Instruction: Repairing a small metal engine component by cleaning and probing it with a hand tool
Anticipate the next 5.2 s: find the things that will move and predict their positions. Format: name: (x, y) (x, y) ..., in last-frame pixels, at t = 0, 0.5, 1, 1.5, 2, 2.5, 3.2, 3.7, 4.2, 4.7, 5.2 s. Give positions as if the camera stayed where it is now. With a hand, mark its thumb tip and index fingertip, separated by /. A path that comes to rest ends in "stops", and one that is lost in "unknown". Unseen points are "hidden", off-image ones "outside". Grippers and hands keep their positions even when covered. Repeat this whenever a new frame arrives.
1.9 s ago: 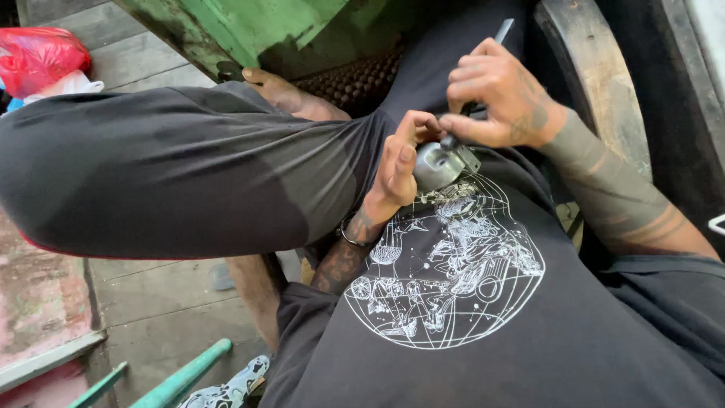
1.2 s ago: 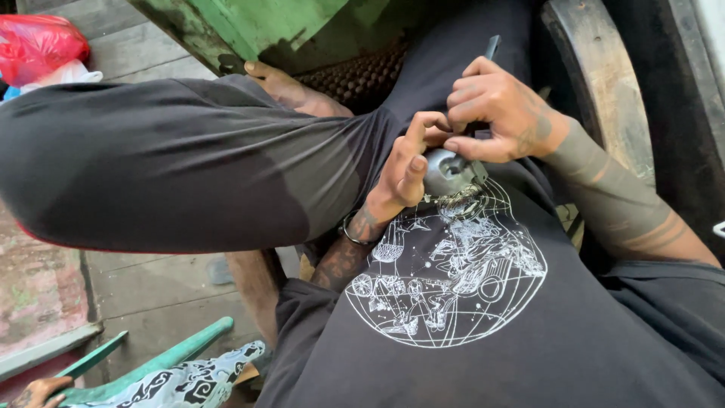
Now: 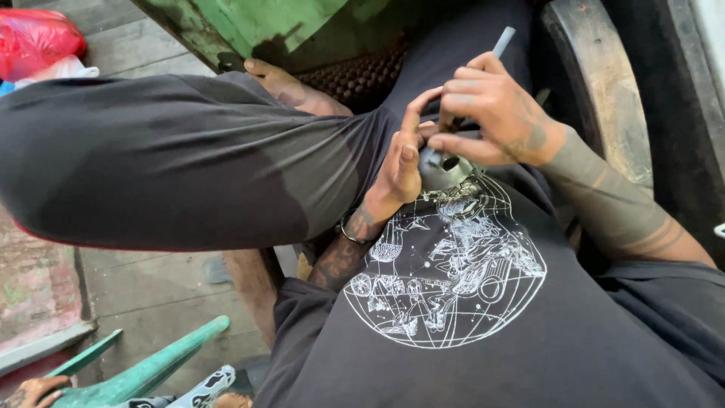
silver metal engine housing: (444, 168) (440, 163) (436, 157) (437, 148) (436, 130) (436, 120) (422, 102) (420, 111) (432, 102) stops
slim grey cleaning brush: (476, 88) (485, 80) (496, 77) (505, 83) (499, 80) (495, 78) (479, 86) (482, 72) (479, 84) (468, 91) (470, 86)
left hand: (408, 148)/(441, 90) (402, 143)/(458, 134) (399, 133)/(453, 139) (402, 113)/(433, 92) (404, 91)/(435, 87) (420, 99)/(438, 81) (398, 83)/(408, 71) (395, 83)/(413, 74) (412, 89)/(415, 72) (408, 78)/(413, 65) (417, 82)/(417, 65)
right hand: (427, 147)/(452, 128) (423, 155)/(457, 136) (438, 156)/(470, 133) (450, 116)/(482, 98) (440, 141)/(462, 117) (430, 125)/(455, 103) (420, 139)/(443, 112) (433, 96)/(458, 74) (433, 114)/(455, 90) (420, 135)/(434, 112) (425, 117)/(441, 99)

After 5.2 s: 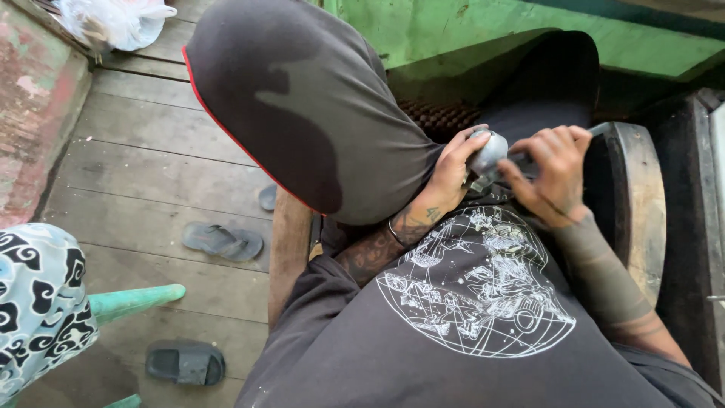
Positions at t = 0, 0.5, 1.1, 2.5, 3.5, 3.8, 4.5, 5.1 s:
silver metal engine housing: (487, 155) (488, 160) (486, 158) (474, 166) (469, 163) (466, 161) (470, 165) (476, 166)
slim grey cleaning brush: (544, 152) (551, 149) (545, 161) (560, 152) (556, 139) (541, 144) (564, 132) (564, 133)
left hand: (489, 135)/(488, 124) (487, 137)/(491, 127) (483, 143)/(490, 131) (474, 142)/(482, 135) (461, 135)/(480, 132) (455, 134)/(473, 130) (462, 137)/(478, 132) (465, 138)/(482, 132)
right hand: (496, 162)/(514, 154) (504, 153)/(528, 150) (485, 182)/(506, 167) (526, 140)/(551, 145) (498, 153)/(519, 150) (499, 149)/(519, 143) (535, 127)/(550, 127) (537, 126)/(549, 127)

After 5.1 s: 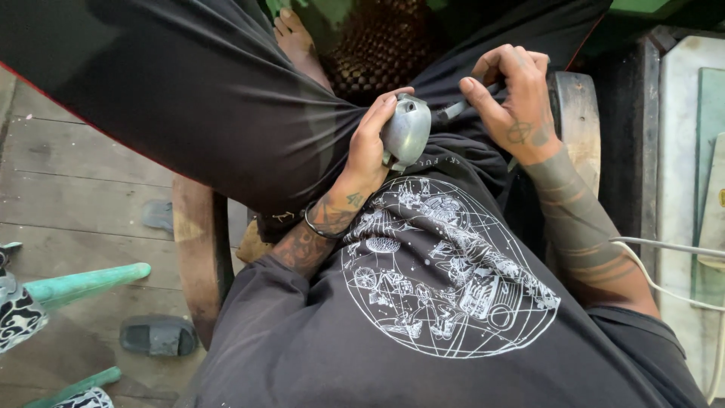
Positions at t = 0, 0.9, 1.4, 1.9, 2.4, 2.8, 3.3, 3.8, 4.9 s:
silver metal engine housing: (407, 130) (402, 121) (402, 116) (403, 123) (410, 130) (414, 130) (418, 138) (420, 140) (421, 148)
slim grey cleaning brush: (493, 88) (455, 107) (442, 112) (455, 96) (482, 76) (481, 81) (476, 88) (496, 75) (490, 87)
left hand: (391, 99)/(412, 91) (391, 91)/(406, 88) (397, 91)/(411, 84) (391, 87)/(415, 81) (395, 96)/(419, 89) (398, 107)/(415, 91) (404, 113)/(421, 103) (408, 117)/(421, 107) (409, 126)/(419, 119)
right hand: (464, 82)/(478, 82) (416, 115)/(440, 109) (396, 133)/(426, 119) (411, 115)/(437, 103) (439, 78)/(469, 71) (437, 82)/(467, 82) (428, 96)/(461, 92) (448, 82)/(481, 80) (443, 96)/(473, 92)

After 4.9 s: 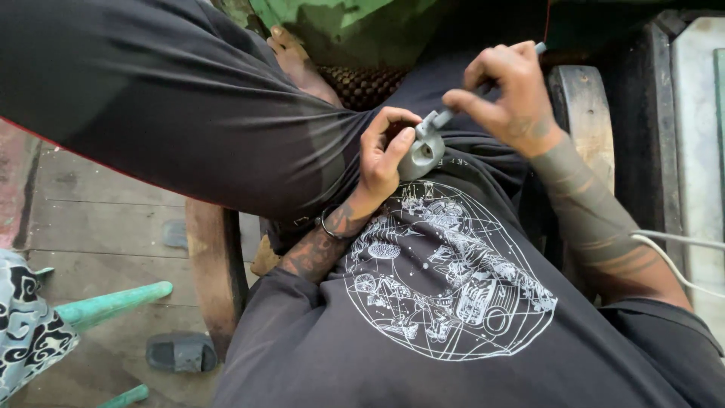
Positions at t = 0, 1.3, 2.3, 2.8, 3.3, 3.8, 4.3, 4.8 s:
slim grey cleaning brush: (487, 86) (487, 89) (483, 90) (484, 87) (469, 103) (494, 81) (476, 87) (478, 81)
left hand: (408, 131)/(418, 123) (407, 134)/(416, 125) (407, 133)/(415, 124) (405, 138)/(416, 127) (406, 140)/(417, 128) (403, 126)/(413, 118) (408, 112)/(421, 109) (403, 111)/(417, 106)
right hand: (440, 98)/(471, 93) (439, 103)/(470, 93) (434, 104)/(463, 90) (438, 99)/(465, 83) (427, 121)/(447, 103) (445, 90)/(474, 88) (432, 100)/(458, 102) (437, 85)/(458, 92)

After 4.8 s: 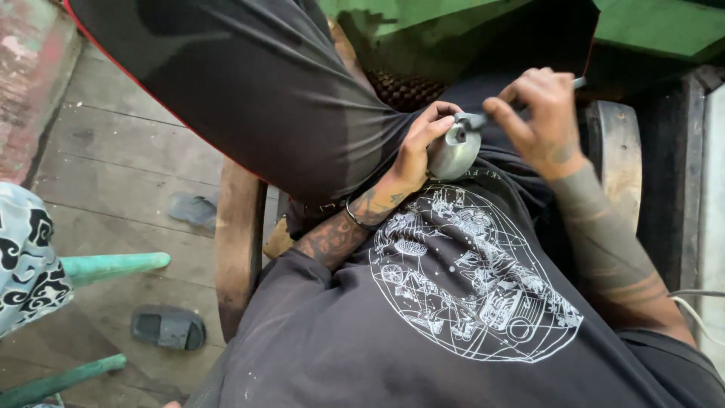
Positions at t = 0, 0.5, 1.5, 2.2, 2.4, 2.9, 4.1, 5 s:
silver metal engine housing: (455, 148) (450, 141) (445, 135) (445, 132) (444, 135) (444, 136) (449, 146) (456, 152)
slim grey cleaning brush: (524, 103) (544, 91) (503, 116) (495, 131) (531, 98) (534, 102) (522, 104) (537, 99)
left hand: (448, 120)/(460, 117) (444, 114)/(453, 111) (437, 108)/(441, 108) (440, 107)/(446, 109) (437, 107)/(442, 108) (437, 109)/(442, 108) (443, 113)/(448, 120) (452, 122)/(460, 124)
right hand: (484, 101)/(502, 111) (505, 83)/(526, 93) (448, 134)/(477, 125) (446, 146)/(471, 137) (481, 99)/(508, 104) (481, 102)/(507, 108) (477, 99)/(498, 110) (498, 95)/(517, 100)

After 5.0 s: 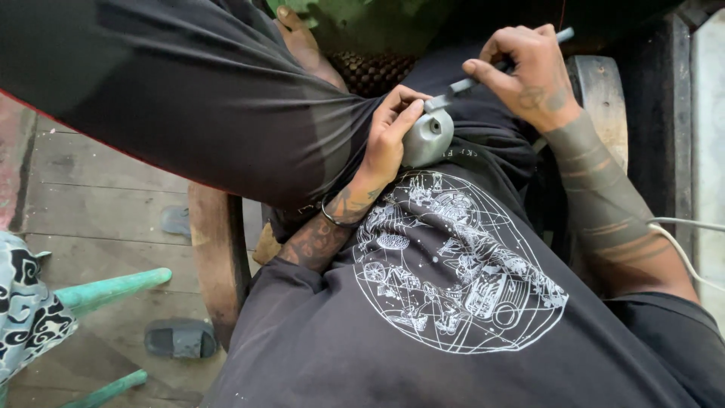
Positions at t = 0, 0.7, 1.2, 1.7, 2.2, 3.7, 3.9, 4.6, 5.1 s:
silver metal engine housing: (428, 135) (432, 141) (432, 143) (430, 142) (431, 143) (429, 142) (428, 142) (411, 126) (408, 126)
slim grey cleaning brush: (507, 65) (500, 72) (485, 87) (502, 71) (483, 89) (483, 83) (484, 84) (506, 60) (501, 58)
left hand: (420, 104)/(429, 104) (425, 114)/(435, 114) (426, 114)/(434, 115) (425, 113)/(432, 114) (425, 115)/(432, 117) (421, 115)/(429, 116) (420, 116)/(428, 116) (396, 91)/(411, 93) (393, 85)/(418, 97)
right hand: (466, 66)/(487, 68) (460, 76)/(483, 79) (444, 95)/(466, 100) (461, 75)/(485, 80) (441, 98)/(464, 104) (446, 89)/(468, 95) (445, 90)/(468, 97) (458, 61)/(485, 69) (453, 63)/(477, 67)

